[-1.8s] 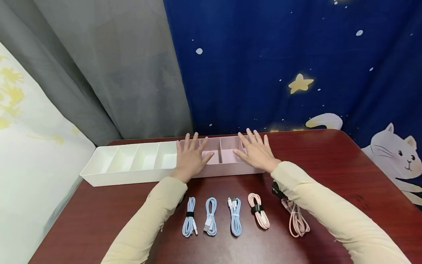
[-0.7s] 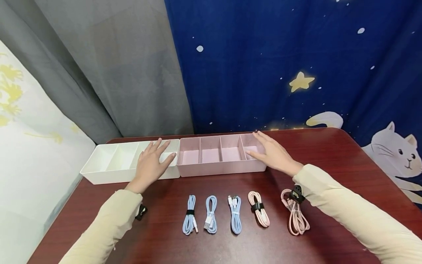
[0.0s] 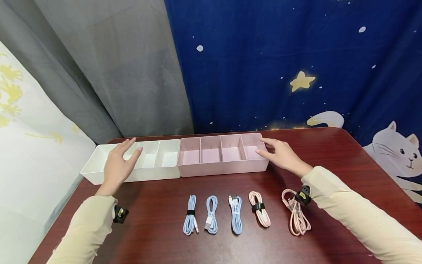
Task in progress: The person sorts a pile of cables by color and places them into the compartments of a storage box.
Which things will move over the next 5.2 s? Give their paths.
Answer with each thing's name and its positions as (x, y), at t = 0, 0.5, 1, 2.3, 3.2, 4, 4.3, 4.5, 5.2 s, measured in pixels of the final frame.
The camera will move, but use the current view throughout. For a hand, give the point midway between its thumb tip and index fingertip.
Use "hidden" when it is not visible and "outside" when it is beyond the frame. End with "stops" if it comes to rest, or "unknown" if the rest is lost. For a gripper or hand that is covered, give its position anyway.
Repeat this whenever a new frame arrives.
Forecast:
white divided storage box: (134, 161) (134, 161) (134, 161) (134, 162) (134, 162) (134, 162) (134, 162) (134, 162) (147, 162)
pink divided storage box: (222, 155) (222, 155) (222, 155) (222, 155) (222, 155) (223, 155) (222, 155) (223, 155) (236, 155)
left hand: (133, 143) (106, 147) (89, 150) (80, 163) stops
right hand: (256, 145) (260, 145) (264, 145) (264, 150) (263, 151) (263, 151) (263, 151) (264, 151) (278, 152)

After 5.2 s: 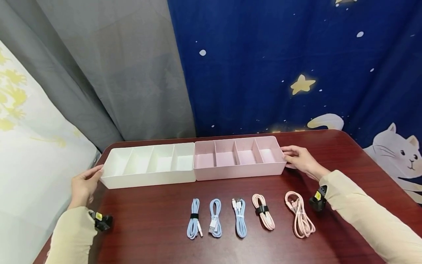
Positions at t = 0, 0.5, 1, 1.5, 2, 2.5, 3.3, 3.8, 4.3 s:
white divided storage box: (150, 165) (157, 165) (166, 164) (172, 164) (176, 164) (181, 164) (187, 164) (190, 164) (193, 164)
pink divided storage box: (239, 158) (246, 158) (255, 158) (261, 158) (265, 158) (271, 158) (277, 158) (280, 158) (283, 159)
left hand: (100, 166) (107, 166) (114, 166) (120, 166) (123, 166) (131, 166) (137, 166) (141, 166) (143, 166)
right hand: (280, 154) (287, 154) (295, 154) (301, 155) (305, 155) (313, 155) (321, 157) (325, 159) (329, 160)

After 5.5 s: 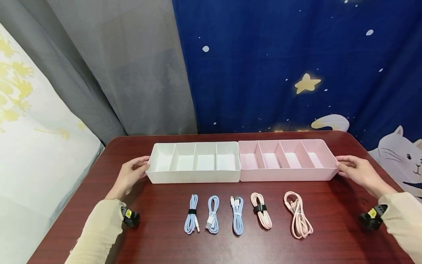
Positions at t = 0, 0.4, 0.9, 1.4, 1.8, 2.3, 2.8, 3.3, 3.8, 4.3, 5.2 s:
right hand: (334, 161) (338, 163) (333, 171) (308, 187) (299, 195) (295, 201) (295, 204) (295, 206) (295, 207) (294, 208) (294, 203)

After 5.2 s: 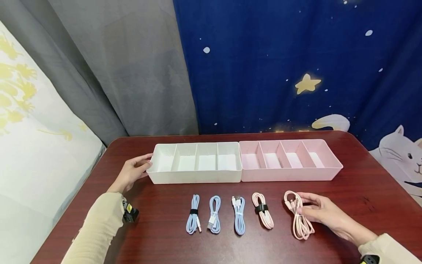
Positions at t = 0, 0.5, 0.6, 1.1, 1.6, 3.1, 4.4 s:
large coiled pink cable: (299, 215) (299, 214) (299, 213) (297, 205) (293, 201) (290, 169) (283, 147)
right hand: (295, 203) (295, 203) (295, 201) (293, 194) (288, 189) (284, 159) (279, 138)

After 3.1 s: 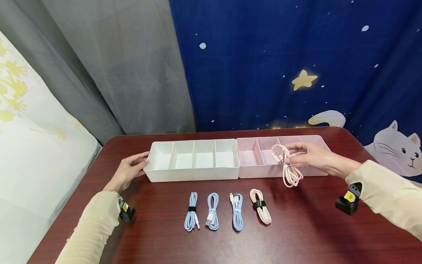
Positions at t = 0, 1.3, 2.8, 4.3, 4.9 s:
large coiled pink cable: (288, 166) (281, 144) (268, 151) stops
right hand: (281, 156) (276, 135) (264, 144) (262, 148) (262, 148)

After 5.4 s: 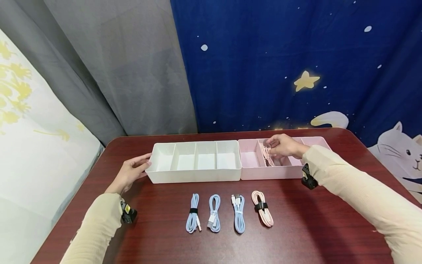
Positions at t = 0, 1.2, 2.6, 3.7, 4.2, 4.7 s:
right hand: (265, 149) (260, 147) (260, 188) (258, 198) (257, 200) (255, 201)

